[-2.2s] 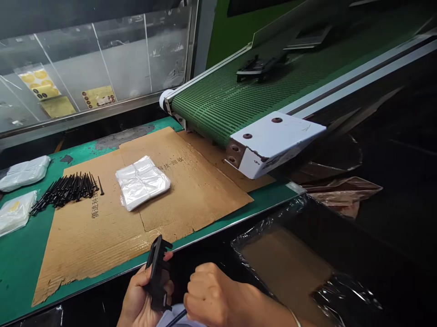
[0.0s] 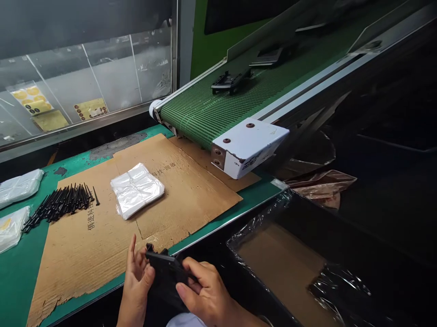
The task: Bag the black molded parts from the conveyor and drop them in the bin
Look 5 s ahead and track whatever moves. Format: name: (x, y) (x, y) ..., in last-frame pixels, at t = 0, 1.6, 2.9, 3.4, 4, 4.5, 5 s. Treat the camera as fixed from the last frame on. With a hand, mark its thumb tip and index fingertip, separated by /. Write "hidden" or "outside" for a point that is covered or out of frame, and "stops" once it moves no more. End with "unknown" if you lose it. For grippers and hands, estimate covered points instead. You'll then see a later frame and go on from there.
black molded plastic part: (166, 277) (136, 297) (152, 234) (145, 230) stops
thin black plastic stick: hidden (171, 231) (196, 197) stops
left hand: (151, 267)/(146, 241) (145, 270)/(158, 277) unknown
right hand: (172, 286)/(180, 289) (178, 234)/(180, 248) (154, 226)/(148, 223) (128, 204)/(131, 200) (128, 202)/(130, 200) (127, 194)/(128, 193) (127, 187)/(130, 188)

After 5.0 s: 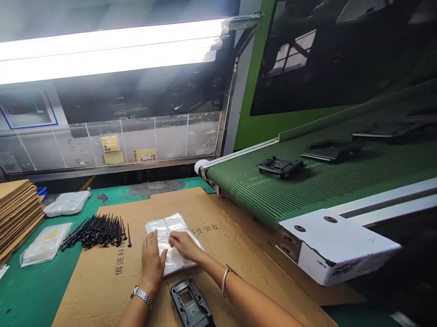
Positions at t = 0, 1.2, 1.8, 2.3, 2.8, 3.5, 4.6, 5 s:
black molded plastic part: (190, 304) (190, 304) (190, 304) (190, 304) (190, 304) (199, 326) outside (166, 322)
clear plastic bag: hidden (194, 292) outside (177, 312) (169, 320) (149, 304) (168, 323) outside
left hand: (163, 248)/(159, 233) (167, 289)/(159, 280) (186, 325)/outside (158, 311)/(155, 310) (157, 311)/(147, 295) (137, 311)/(140, 318) outside unknown
right hand: (163, 238)/(165, 240) (199, 298)/(203, 305) outside (193, 300)/(202, 308) (173, 319)/(179, 324) outside outside (183, 320)/(182, 306)

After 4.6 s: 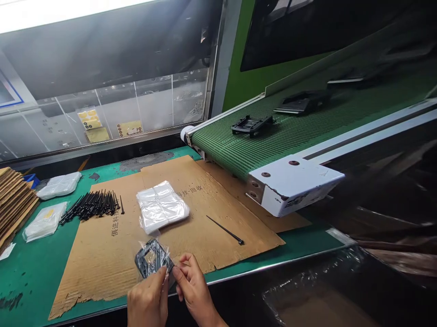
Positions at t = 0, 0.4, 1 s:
black molded plastic part: (154, 263) (151, 260) (122, 265)
clear plastic bag: (156, 261) (164, 265) (144, 276)
right hand: (173, 265)/(174, 265) (167, 256)/(168, 248) (179, 260)/(177, 261)

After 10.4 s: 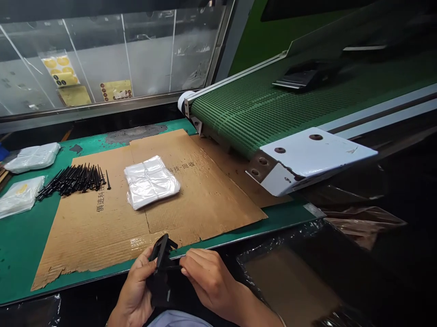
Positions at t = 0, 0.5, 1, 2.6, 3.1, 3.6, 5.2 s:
black molded plastic part: (161, 270) (161, 276) (164, 274) (180, 259) (169, 289) (157, 287) (140, 268)
thin black plastic stick: (175, 266) (173, 295) (177, 259) hidden (168, 267) hidden (207, 215)
left hand: (167, 260)/(164, 242) (168, 267)/(167, 244) (161, 261)/(155, 238) (149, 241)/(149, 224) (159, 252)/(159, 240) (150, 250)/(150, 242) unknown
right hand: (184, 266)/(185, 280) (178, 286)/(187, 299) (185, 266)/(185, 286) (179, 280)/(176, 281) (181, 269)/(182, 285) (182, 311)/outside (157, 307)/(153, 272)

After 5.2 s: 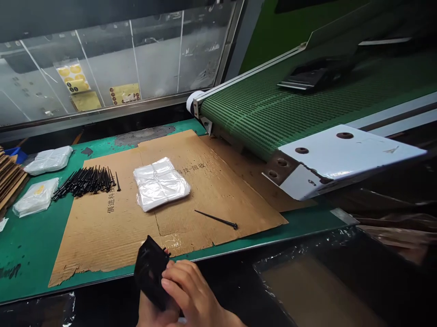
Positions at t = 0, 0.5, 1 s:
black molded plastic part: (153, 272) (172, 230) (172, 230)
right hand: (170, 314)/(165, 277) (168, 201)/(164, 199) (151, 193)/(154, 192)

